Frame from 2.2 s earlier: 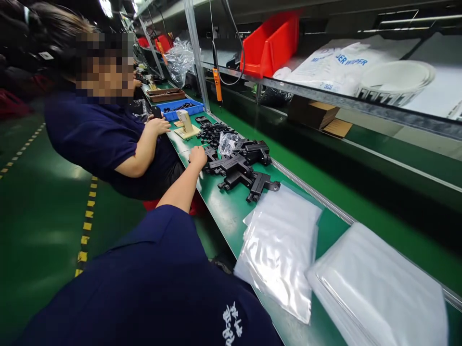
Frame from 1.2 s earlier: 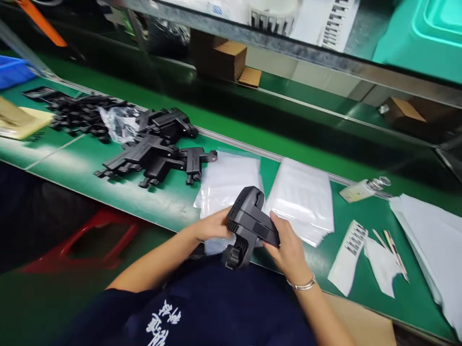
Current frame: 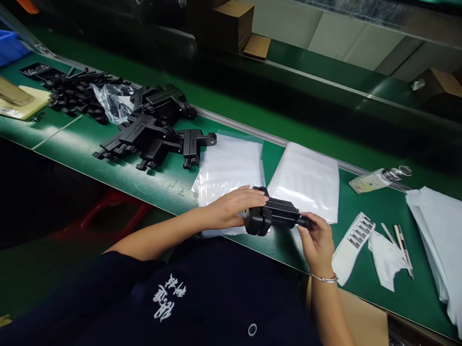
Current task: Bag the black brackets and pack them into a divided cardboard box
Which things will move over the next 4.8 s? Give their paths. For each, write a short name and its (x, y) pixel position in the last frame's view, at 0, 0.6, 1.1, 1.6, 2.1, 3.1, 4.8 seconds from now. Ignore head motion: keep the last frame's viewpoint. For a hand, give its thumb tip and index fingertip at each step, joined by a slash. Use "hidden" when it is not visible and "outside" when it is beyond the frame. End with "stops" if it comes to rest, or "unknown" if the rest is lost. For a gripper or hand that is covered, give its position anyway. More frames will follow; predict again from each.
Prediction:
black bracket: (273, 212) (250, 213) (245, 198) (261, 198) (263, 199) (267, 197) (266, 215)
left hand: (253, 220)/(267, 208) (237, 212)/(243, 188) (234, 186)/(237, 179) (242, 186)/(248, 176) (246, 188)/(250, 177) (250, 188)/(252, 173) (259, 184)/(267, 185)
right hand: (299, 227)/(305, 215) (286, 221)/(280, 213) (293, 214)/(285, 205) (290, 206)/(285, 205) (291, 205)/(287, 200) (295, 200)/(290, 198) (276, 204)/(261, 203)

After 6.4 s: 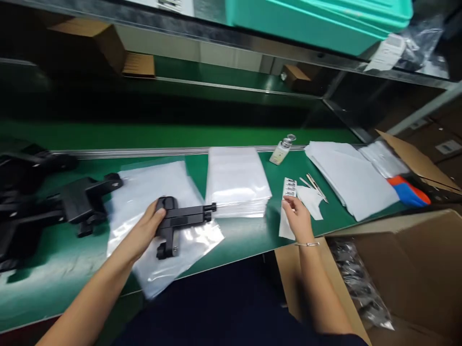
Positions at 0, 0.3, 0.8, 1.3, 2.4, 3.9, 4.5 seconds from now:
black bracket: (182, 215) (175, 213) (183, 220) (183, 220) (179, 223) (175, 236) (174, 235)
white label strip: (288, 207) (288, 207) (285, 210) (285, 217) (281, 204) stops
small barcode label: hidden hidden hidden (289, 204) (265, 191) (186, 231) (185, 232)
right hand: (282, 204)/(280, 200) (292, 201)/(294, 204) (288, 193)/(288, 198) (299, 198)/(294, 202) (268, 190)/(267, 192) (185, 223)/(191, 229) (185, 223)/(191, 229)

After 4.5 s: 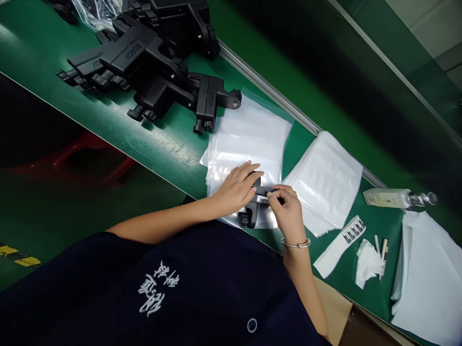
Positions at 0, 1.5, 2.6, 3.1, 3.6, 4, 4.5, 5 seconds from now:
black bracket: (257, 197) (294, 200) (317, 214) (299, 205) (283, 196) (271, 189) (298, 198) (281, 209)
small barcode label: (263, 200) (291, 207) hidden hidden hidden hidden hidden hidden
clear plastic bag: (247, 154) (245, 165) (249, 165) (248, 164) (248, 168) (250, 164) (263, 170) (291, 235)
left hand: (253, 188)/(263, 175) (242, 185)/(247, 166) (234, 174)/(232, 177) (244, 181)/(248, 177) (266, 193)/(273, 184) (293, 227)/(312, 222) (298, 208)/(315, 204) (288, 233)/(313, 222)
right hand: (270, 193)/(269, 202) (297, 221)/(320, 212) (335, 230)/(333, 213) unknown

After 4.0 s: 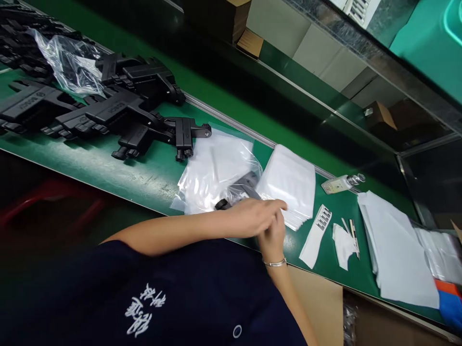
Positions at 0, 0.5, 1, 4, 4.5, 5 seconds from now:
black bracket: (242, 192) (264, 194) (250, 203) hidden hidden hidden
black bracket: (115, 107) (115, 107) (115, 107) (115, 107) (117, 107) (177, 133)
clear plastic bag: (220, 175) (230, 176) (262, 223) hidden hidden hidden
left hand: (264, 217)/(277, 209) (260, 197)/(273, 192) (255, 216)/(272, 204) unknown
right hand: (259, 216)/(259, 207) (267, 207)/(271, 198) (255, 217)/(243, 208) unknown

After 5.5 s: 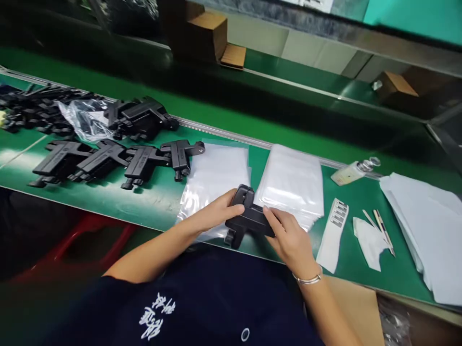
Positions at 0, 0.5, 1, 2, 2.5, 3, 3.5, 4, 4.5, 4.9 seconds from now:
black bracket: (249, 218) (262, 219) (271, 216) (239, 205) (251, 201) (251, 202) (251, 198) (242, 184) (263, 215) (259, 218)
left hand: (242, 206)/(249, 198) (259, 212)/(256, 199) (252, 224)/(273, 213) (229, 198)/(228, 185) (235, 197)/(236, 182) (233, 188)/(237, 180) (233, 189)/(235, 177) (217, 166)/(232, 174) (250, 218)/(262, 181) (253, 211)/(259, 181)
right hand: (267, 235)/(264, 212) (294, 227)/(287, 223) (295, 227)/(302, 215) (285, 214)/(278, 201) (279, 203)/(272, 203) (277, 206)/(274, 203) (280, 204)/(269, 202) (245, 233)/(243, 217) (274, 205)/(263, 204) (275, 209)/(265, 206)

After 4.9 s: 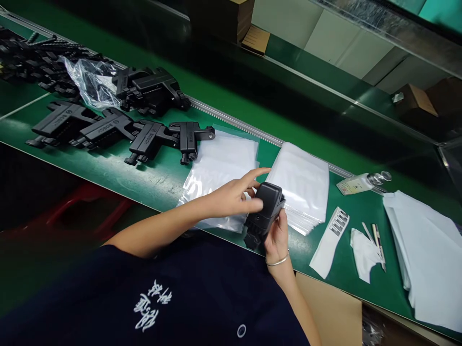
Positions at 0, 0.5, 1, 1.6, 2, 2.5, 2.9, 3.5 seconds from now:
black bracket: (263, 213) (263, 204) (243, 211) (236, 195) (234, 195) (234, 195) (234, 195) (236, 202)
white label strip: (330, 242) (330, 242) (330, 242) (316, 258) (320, 270) (330, 273) (342, 265) (333, 237)
small barcode label: hidden hidden hidden hidden (322, 252) (330, 263) (371, 249) (259, 208)
left hand: (261, 206)/(271, 176) (243, 192)/(252, 188) (253, 185)/(264, 193) (257, 190)/(255, 178) (322, 260)/(321, 242) (335, 267)/(330, 260) (324, 260)/(340, 249) (227, 188)/(234, 178)
right hand: (281, 207)/(270, 202) (285, 208)/(278, 202) (241, 221)/(257, 202) (319, 282)/(317, 271) (318, 287)/(318, 287) (331, 273)/(328, 269) (344, 254)/(365, 250) (266, 203)/(265, 209)

